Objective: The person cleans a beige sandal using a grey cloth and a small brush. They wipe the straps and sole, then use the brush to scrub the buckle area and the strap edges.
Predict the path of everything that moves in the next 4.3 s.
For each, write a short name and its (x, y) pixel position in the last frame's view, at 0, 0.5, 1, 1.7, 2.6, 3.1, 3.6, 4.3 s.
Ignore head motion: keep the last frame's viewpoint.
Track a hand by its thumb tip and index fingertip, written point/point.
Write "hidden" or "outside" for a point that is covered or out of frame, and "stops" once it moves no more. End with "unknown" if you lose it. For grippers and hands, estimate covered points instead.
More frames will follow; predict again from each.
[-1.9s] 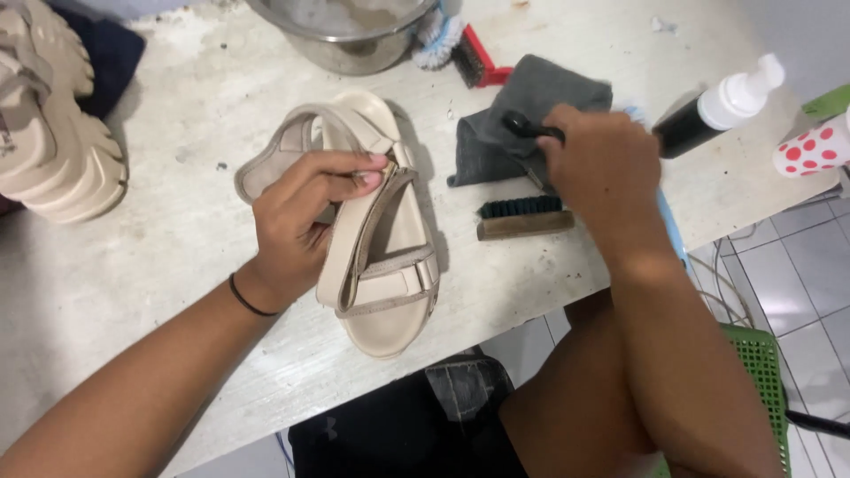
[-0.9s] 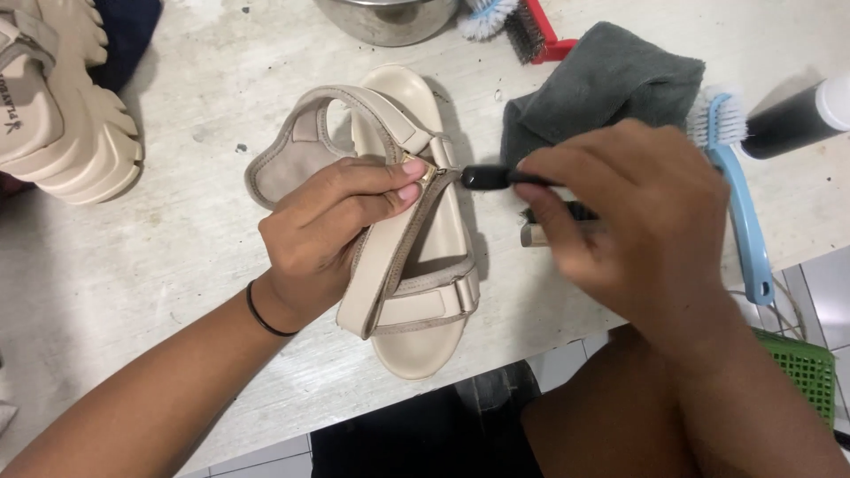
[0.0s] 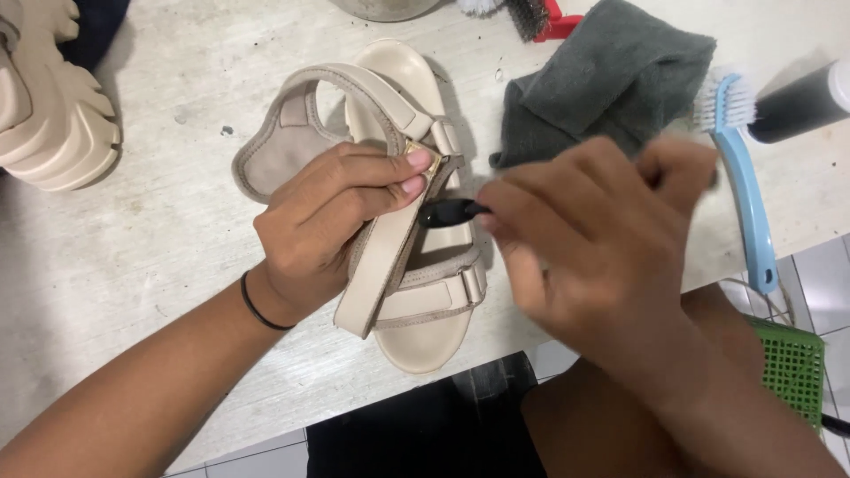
beige strap sandal: (405, 208) (415, 213) (419, 224) stops
small black brush: (481, 208) (483, 221) (488, 203) (468, 210) (482, 194) (510, 182) (493, 189) (490, 197)
right hand: (499, 188)/(484, 214) (490, 195)/(484, 221) (511, 178)/(497, 204) (498, 202)/(487, 251) (521, 175)/(496, 192) (512, 162)/(516, 187) (520, 161)/(500, 193) (531, 184)/(502, 205)

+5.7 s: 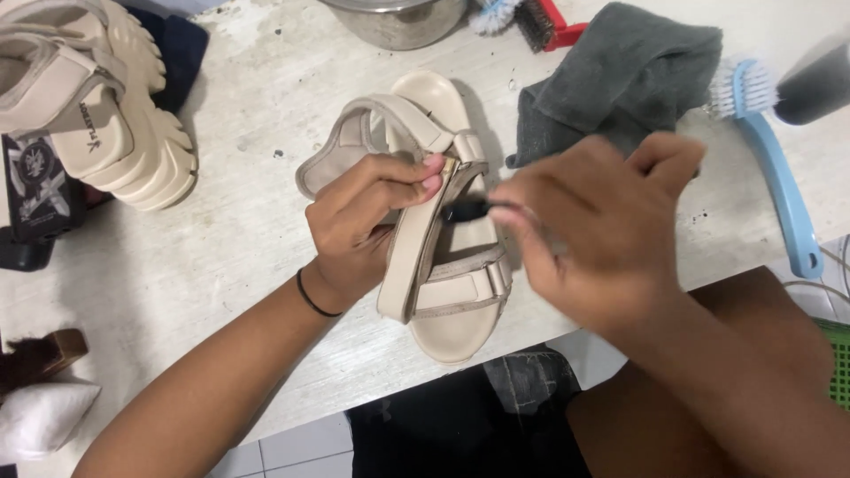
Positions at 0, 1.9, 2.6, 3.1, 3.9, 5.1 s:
beige strap sandal: (436, 216) (435, 221) (435, 219) (437, 219) (435, 216) (416, 220)
small black brush: (494, 206) (479, 222) (467, 235) (491, 199) (487, 252) (490, 346)
left hand: (445, 194)/(433, 194) (446, 196)/(431, 200) (442, 196)/(427, 204) (446, 191)/(429, 201) (460, 232)/(487, 203) (442, 228)/(455, 192)
right hand: (496, 183)/(496, 207) (500, 185)/(493, 227) (497, 198)/(487, 239) (542, 171)/(515, 194) (469, 211)/(482, 247) (498, 316)/(471, 296)

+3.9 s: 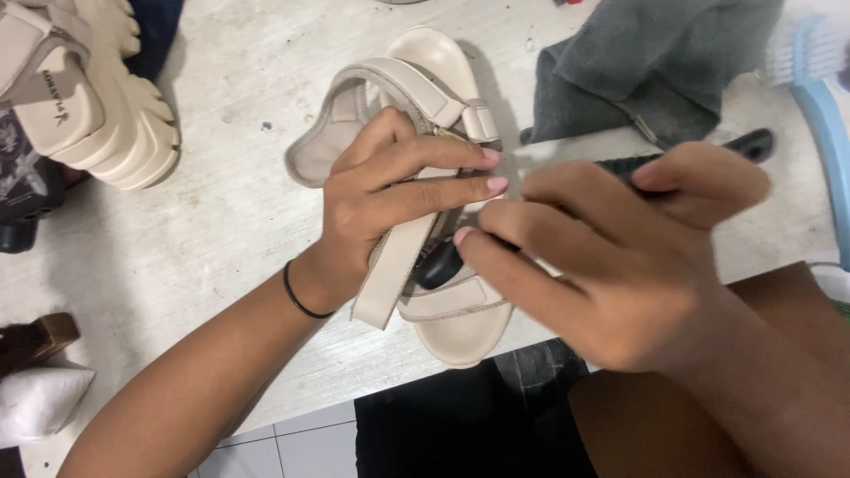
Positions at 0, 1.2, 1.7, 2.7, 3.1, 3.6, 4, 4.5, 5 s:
beige strap sandal: (438, 199) (417, 204) (410, 174) (425, 191) (429, 211) (435, 235) (430, 232) (438, 226) (447, 227)
small black brush: (498, 242) (499, 349) (470, 335) (551, 247) (455, 254) outside outside outside outside
left hand: (467, 219)/(500, 184) (446, 213)/(462, 170) (421, 193)/(477, 174) (467, 223)/(469, 156) (475, 239)/(465, 157) (437, 198)/(461, 151) (440, 205)/(463, 154) (440, 202)/(469, 156) (437, 203)/(470, 162)
right hand: (479, 194)/(493, 236) (509, 314)/(479, 291) (460, 362)/(437, 287) (575, 260)/(557, 238) (463, 226)/(493, 254) outside outside outside outside

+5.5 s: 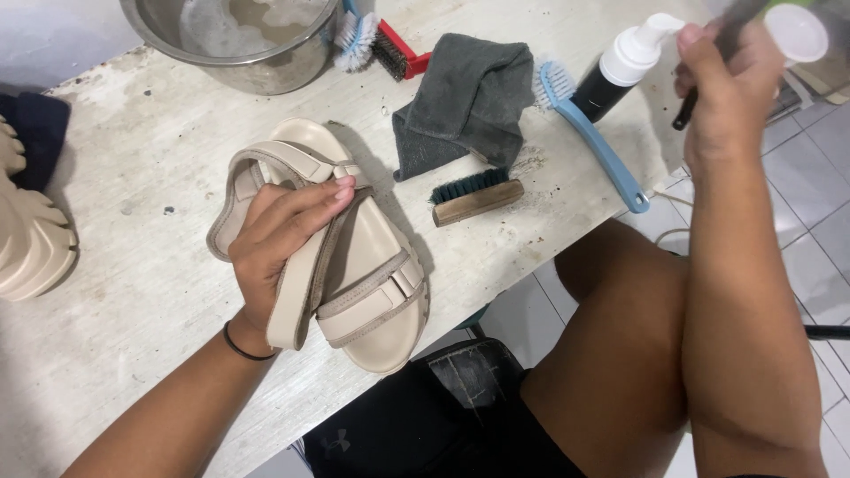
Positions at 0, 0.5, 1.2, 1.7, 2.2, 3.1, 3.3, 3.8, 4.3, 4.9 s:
small black brush: (724, 46) (685, 50) (690, 38) (696, 34) (698, 33) (694, 39) (696, 39) (705, 44) (663, 62) (369, 218)
right hand: (681, 29)/(702, 43) (645, 24)/(676, 82) (658, 17)/(680, 78) (655, 19)/(668, 65) (655, 16)/(670, 69) (653, 20)/(675, 73) (652, 20)/(668, 70) (653, 22)/(674, 76) (640, 101)/(681, 62) (375, 196)/(368, 207)

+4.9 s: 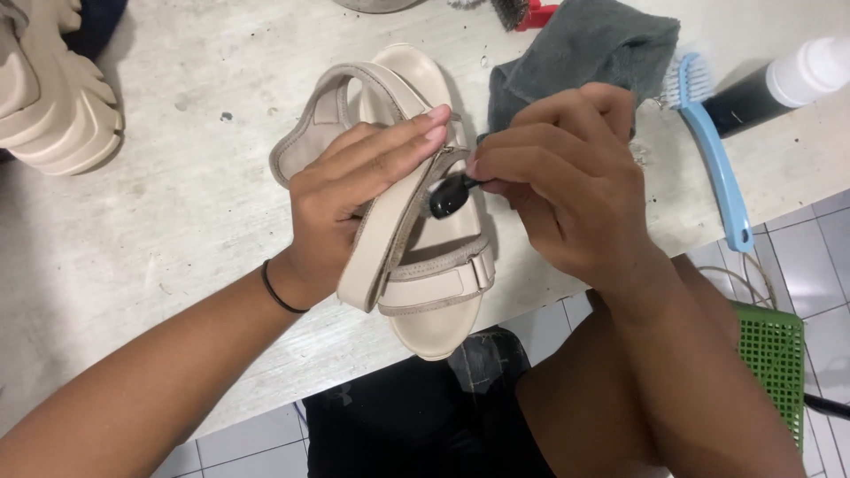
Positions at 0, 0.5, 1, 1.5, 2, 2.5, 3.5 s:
beige strap sandal: (412, 203) (416, 202) (423, 204) (423, 211) (423, 208) (427, 207) (429, 213)
small black brush: (470, 183) (476, 158) (484, 164) (480, 179) (479, 183) (457, 222) (451, 252)
left hand: (432, 189)/(440, 138) (439, 188)/(446, 148) (448, 196)/(451, 154) (452, 206)/(454, 157) (454, 205)/(463, 166) (455, 203)/(464, 159) (463, 220)/(471, 164)
right hand: (487, 159)/(473, 170) (497, 134)/(477, 153) (506, 151)/(483, 169) (513, 161)/(472, 190) (510, 158)/(476, 188) (487, 221)/(461, 215) (472, 248)/(459, 247)

